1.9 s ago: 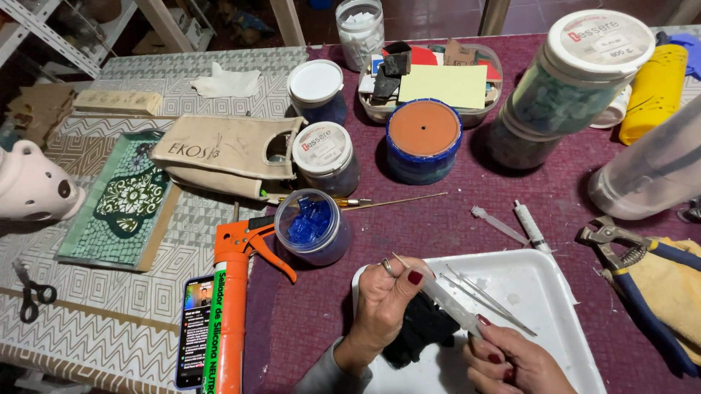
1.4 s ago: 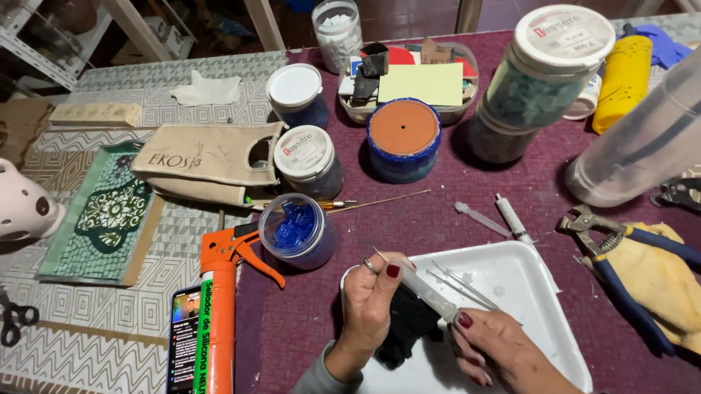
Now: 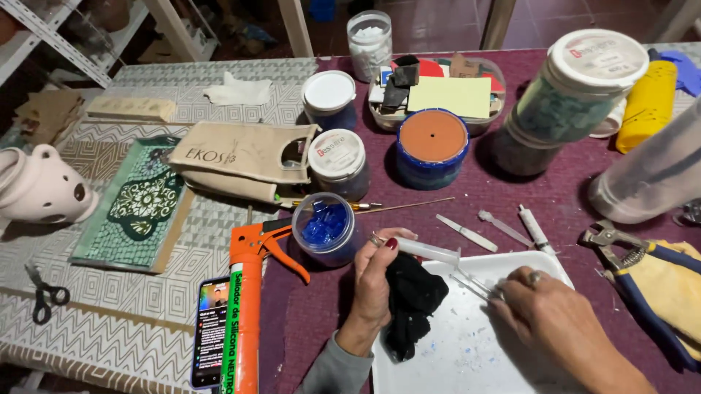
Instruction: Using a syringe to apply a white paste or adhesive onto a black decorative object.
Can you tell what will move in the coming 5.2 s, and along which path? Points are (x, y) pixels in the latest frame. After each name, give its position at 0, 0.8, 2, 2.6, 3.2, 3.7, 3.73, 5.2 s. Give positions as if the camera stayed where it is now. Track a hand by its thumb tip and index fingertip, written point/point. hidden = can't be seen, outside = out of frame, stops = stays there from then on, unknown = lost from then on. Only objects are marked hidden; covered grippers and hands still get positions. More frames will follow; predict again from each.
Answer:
clear syringe barrel: (425, 252) (422, 255) (464, 283) (470, 293) (471, 290) (468, 290) (468, 291) (452, 289)
metal tweezers: (479, 288) (517, 271) (503, 297) (502, 310) (508, 311) (508, 313) (508, 314) (503, 316)
black cloth: (412, 302) (417, 303) (442, 327) (444, 332) (444, 330) (441, 327) (441, 327) (430, 321)
left hand: (394, 248)/(412, 235) (401, 245)/(409, 238) (439, 263)/(461, 274) (446, 272)/(468, 283) (447, 275)/(465, 276) (440, 280)/(455, 278) (440, 280)/(455, 278) (425, 271)/(434, 273)
right hand: (498, 306)/(504, 302) (544, 303)/(532, 266) (515, 315)/(505, 290) (511, 323)/(503, 306) (522, 329)/(510, 310) (519, 325)/(514, 316) (520, 327)/(514, 317) (522, 332)/(512, 316)

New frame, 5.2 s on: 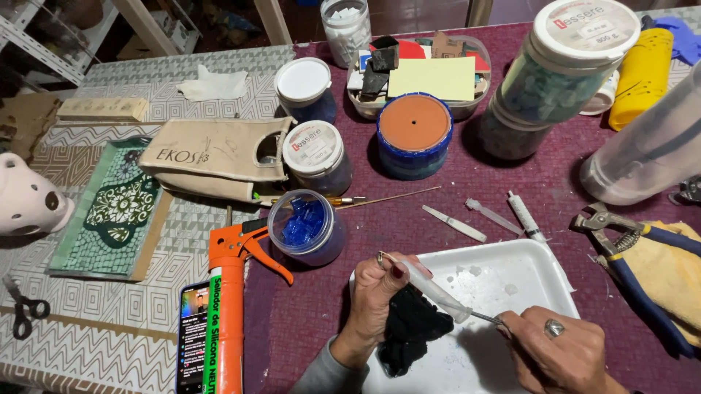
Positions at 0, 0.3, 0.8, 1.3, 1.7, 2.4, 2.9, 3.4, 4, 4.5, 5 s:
clear syringe barrel: (435, 292) (434, 291) (429, 288) (390, 266) (412, 265) (452, 284) (465, 294) (462, 298) (455, 296) stops
metal tweezers: (490, 318) (490, 317) (487, 316) (493, 318) (489, 295) (497, 300) (496, 308) (496, 316) stops
black cloth: (412, 327) (411, 327) (409, 326) (398, 315) (409, 313) (423, 331) (426, 339) (423, 338) (421, 333) stops
left hand: (405, 274)/(416, 275) (403, 268)/(420, 273) (399, 260)/(421, 273) (367, 239)/(387, 255) (381, 247)/(397, 249) (416, 265)/(427, 267) (436, 277)/(444, 283) (436, 276)/(442, 289) (427, 276)/(435, 285) (425, 273)/(432, 284) (422, 277)/(429, 281)
right hand: (511, 333)/(500, 317) (511, 331)/(500, 318) (510, 332)/(500, 318) (520, 335)/(508, 324) (515, 308)/(507, 289) (504, 308)/(502, 293) (503, 318)/(497, 300) (510, 322)/(506, 318) (508, 324)/(499, 318) stops

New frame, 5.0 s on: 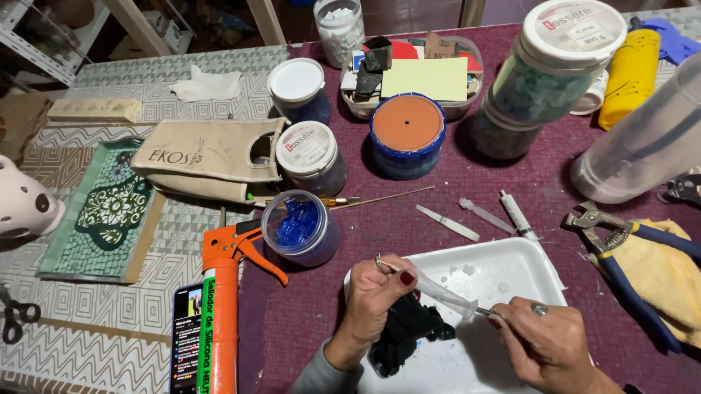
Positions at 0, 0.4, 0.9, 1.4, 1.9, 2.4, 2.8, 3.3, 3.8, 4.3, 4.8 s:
clear syringe barrel: (440, 293) (436, 294) (429, 289) (426, 285) (420, 284) (415, 282) (395, 266) (403, 259) (442, 277) (452, 291) (452, 297)
metal tweezers: (484, 313) (480, 315) (476, 313) (474, 312) (474, 312) (472, 313) (482, 312) (479, 290) (483, 292) (485, 303) (486, 312)
black cloth: (409, 331) (405, 331) (402, 329) (401, 327) (401, 324) (401, 323) (389, 313) (396, 310) (406, 328) (409, 337) (409, 337)
left hand: (413, 276)/(419, 280) (404, 277)/(418, 275) (397, 269)/(417, 271) (397, 265)/(416, 270) (390, 259)/(407, 268) (388, 255)/(405, 268) (367, 240)/(385, 251) (374, 244)/(385, 250) (415, 264)/(421, 270) (427, 273)/(433, 281) (425, 278)/(427, 285)
right hand: (497, 322)/(489, 316) (487, 327)/(478, 328) (487, 325)/(478, 326) (490, 327)/(478, 323) (490, 326)/(480, 322) (490, 327)/(480, 320) (503, 330)/(494, 319) (499, 300)/(498, 287) (493, 298)/(496, 284) (492, 311)/(490, 295) (498, 316)/(493, 314)

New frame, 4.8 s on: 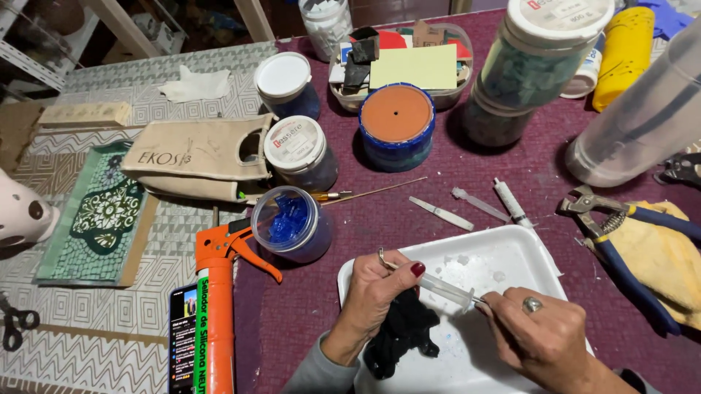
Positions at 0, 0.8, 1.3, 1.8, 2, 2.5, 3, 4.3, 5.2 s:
clear syringe barrel: (444, 289) (431, 289) (422, 290) (413, 289) (381, 268) (404, 250) (373, 286) (449, 273) (383, 226)
metal tweezers: (479, 302) (475, 306) (472, 306) (470, 307) (484, 302) (498, 255) (496, 248) (471, 188) (464, 197)
black cloth: (402, 331) (395, 326) (391, 326) (388, 324) (381, 314) (391, 308) (367, 330) (436, 313) (416, 282)
left hand: (417, 270)/(419, 278) (403, 268)/(406, 280) (394, 268)/(398, 278) (384, 265)/(383, 282) (356, 248)/(359, 266) (378, 249)/(379, 238) (352, 260)/(353, 250) (465, 263)/(450, 278) (391, 224)/(403, 221)
right hand: (491, 306)/(486, 304) (487, 313)/(483, 312) (488, 318)/(477, 316) (486, 318)/(476, 317) (505, 316)/(495, 311) (519, 273)/(517, 250) (516, 269)/(506, 238) (461, 224)/(460, 230) (445, 229)/(438, 229)

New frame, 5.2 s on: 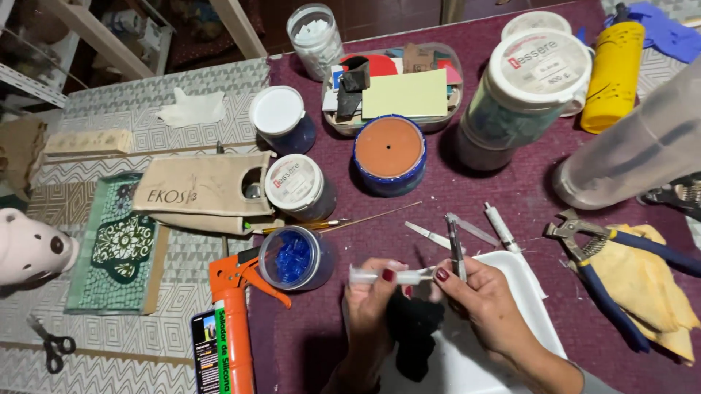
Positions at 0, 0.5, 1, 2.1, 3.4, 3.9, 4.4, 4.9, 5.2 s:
clear syringe barrel: (383, 277) (343, 275) (392, 322) (452, 373) (413, 355) (370, 305) (350, 300) hidden hidden
metal tweezers: (456, 248) (444, 270) (429, 263) (451, 289) (471, 295) (463, 274) (439, 295) stops
black cloth: (414, 331) (375, 329) hidden (375, 337) hidden (404, 367) (385, 361) hidden hidden
left hand: (390, 278)/(401, 270) (361, 275)/(363, 269) (412, 327)/(424, 291) (454, 347)/(464, 308) (436, 366)/(425, 339) (383, 302)/(396, 299) (363, 296)/(372, 291) unknown
right hand: (439, 280)/(433, 278) (441, 284)/(441, 243) (450, 281)/(445, 252) (487, 327)/(478, 293) (489, 324)/(503, 309) (496, 301)/(473, 273) (477, 311)/(454, 284) (470, 314)/(454, 291) (469, 310)/(454, 287)

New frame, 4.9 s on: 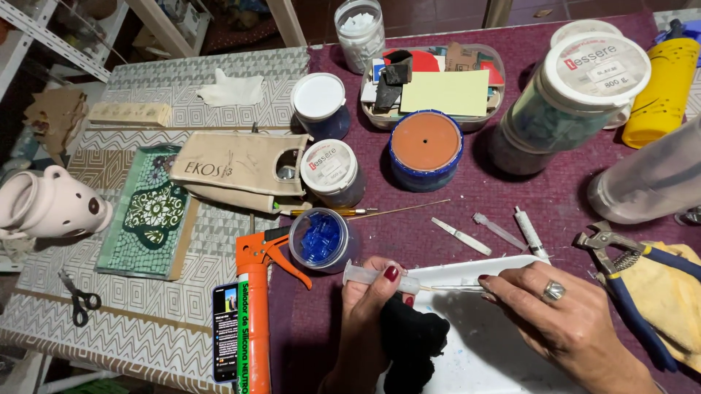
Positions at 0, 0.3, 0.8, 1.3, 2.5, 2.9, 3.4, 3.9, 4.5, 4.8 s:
clear syringe barrel: hidden hidden hidden hidden (379, 281) (387, 285) (398, 287) (403, 284) stops
metal tweezers: (468, 289) (468, 285) (471, 289) (472, 289) (461, 294) (456, 297) (486, 302) stops
black cloth: hidden hidden hidden hidden (428, 346) (442, 349) (456, 352) (466, 349) stops
right hand: (500, 306)/(487, 281) (499, 302)/(487, 277) (500, 306)/(489, 280) (498, 300)/(491, 281) (487, 308)/(477, 288) (471, 309)/(462, 283) (505, 311)/(497, 281) (490, 308)/(492, 286) (491, 304)/(496, 290) (493, 303)/(497, 293)

